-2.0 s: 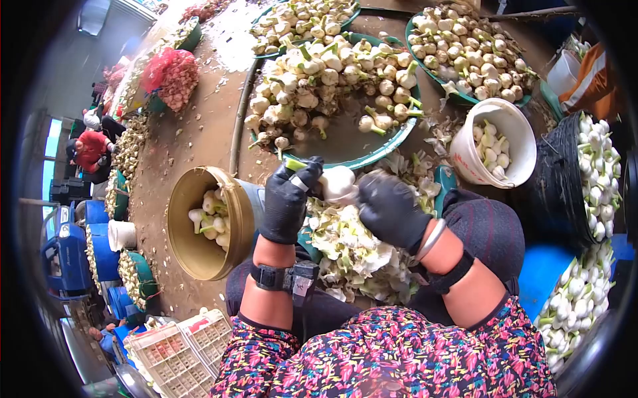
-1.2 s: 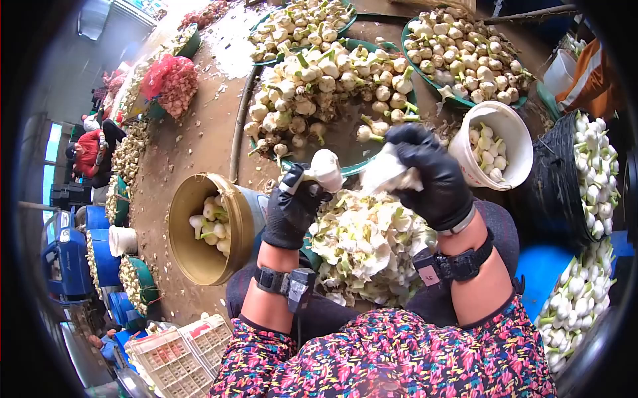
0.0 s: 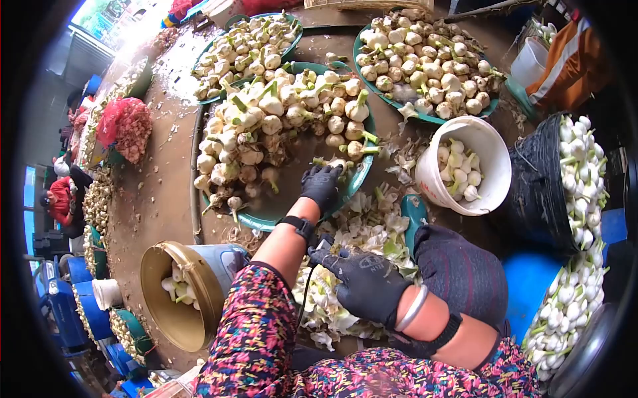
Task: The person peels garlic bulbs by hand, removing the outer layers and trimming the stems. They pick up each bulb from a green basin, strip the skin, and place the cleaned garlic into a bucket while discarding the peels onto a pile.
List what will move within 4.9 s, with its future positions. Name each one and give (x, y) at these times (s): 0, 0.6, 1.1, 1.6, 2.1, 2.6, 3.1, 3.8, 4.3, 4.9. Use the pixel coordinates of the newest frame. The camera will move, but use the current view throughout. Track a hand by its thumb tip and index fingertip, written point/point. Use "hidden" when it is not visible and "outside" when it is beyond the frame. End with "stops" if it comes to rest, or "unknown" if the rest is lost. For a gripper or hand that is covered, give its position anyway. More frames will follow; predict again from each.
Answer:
garlic bulb with green stem: (321, 166) (317, 277) (277, 319) (242, 351) (252, 350) (262, 347) (275, 345) (276, 305) (291, 321) (239, 307)
left hand: (334, 186)/(339, 172) (302, 262)/(303, 251) (277, 284)/(284, 281) (241, 317)/(239, 306) (233, 341)/(226, 328) (241, 355)/(239, 346) (261, 332)/(265, 319) (280, 269)/(286, 247) (274, 281)/(274, 247) (236, 267)/(240, 248)
right hand: (338, 283)/(318, 255) (307, 276)/(317, 218) (289, 310)/(286, 263) (255, 346)/(244, 327) (204, 388)/(199, 372) (218, 387)/(211, 365) (299, 305)/(294, 294) (307, 259)/(293, 253) (315, 305)/(299, 273) (297, 310)/(296, 298)

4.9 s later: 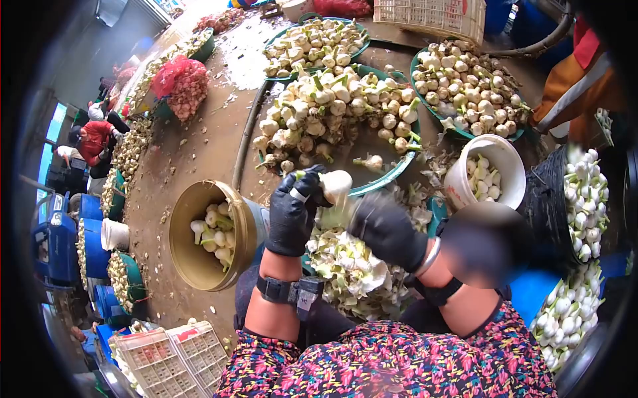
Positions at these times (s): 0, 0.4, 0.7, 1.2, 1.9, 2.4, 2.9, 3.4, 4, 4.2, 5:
garlic bulb with green stem: (336, 184) (347, 191) (353, 197) (353, 201) (319, 179) (350, 191) (328, 187) hidden hidden hidden hidden
tan garlic bulb with green stem: (374, 162) (374, 162) (374, 162) (374, 162) (374, 162) (374, 162) (374, 162) (374, 162) (380, 156) (388, 174) (376, 187)
left hand: (315, 181)/(320, 170) (329, 188)/(329, 175) (341, 188)/(340, 181) (341, 194)/(338, 186) (289, 179)/(303, 171) (339, 194)/(334, 188) (314, 195)/(311, 181) (343, 165)/(338, 153) (362, 152)/(367, 152) (370, 175)/(373, 165) (346, 195)/(352, 181)
right hand: (353, 230)/(354, 220) (361, 205)/(368, 188) (362, 210)/(365, 201) (358, 213)/(366, 199) (377, 230)/(376, 228) (355, 208)/(358, 196) (370, 215)/(364, 208) (382, 226)/(376, 216) (383, 185)/(403, 146) (370, 197)/(386, 157) (363, 205)/(370, 168)

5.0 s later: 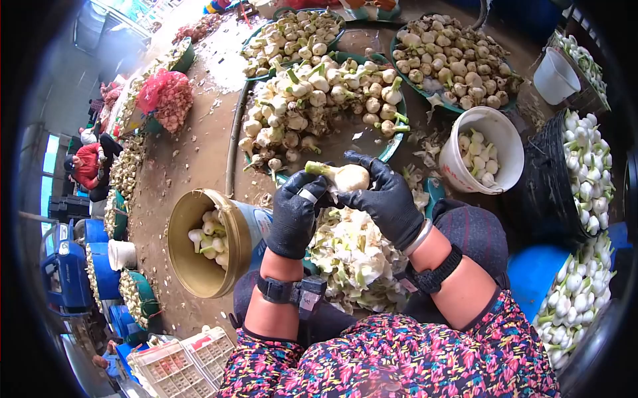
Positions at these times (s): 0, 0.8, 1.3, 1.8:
tan garlic bulb with green stem: (351, 178) (349, 189) (347, 191) (342, 199)
left hand: (322, 190)/(328, 174) (327, 195)/(330, 185) (321, 199)/(324, 180) (318, 200)/(325, 191)
right hand: (340, 198)/(346, 158) (342, 195)/(347, 181) (338, 202)/(345, 174) (346, 194)/(339, 184)

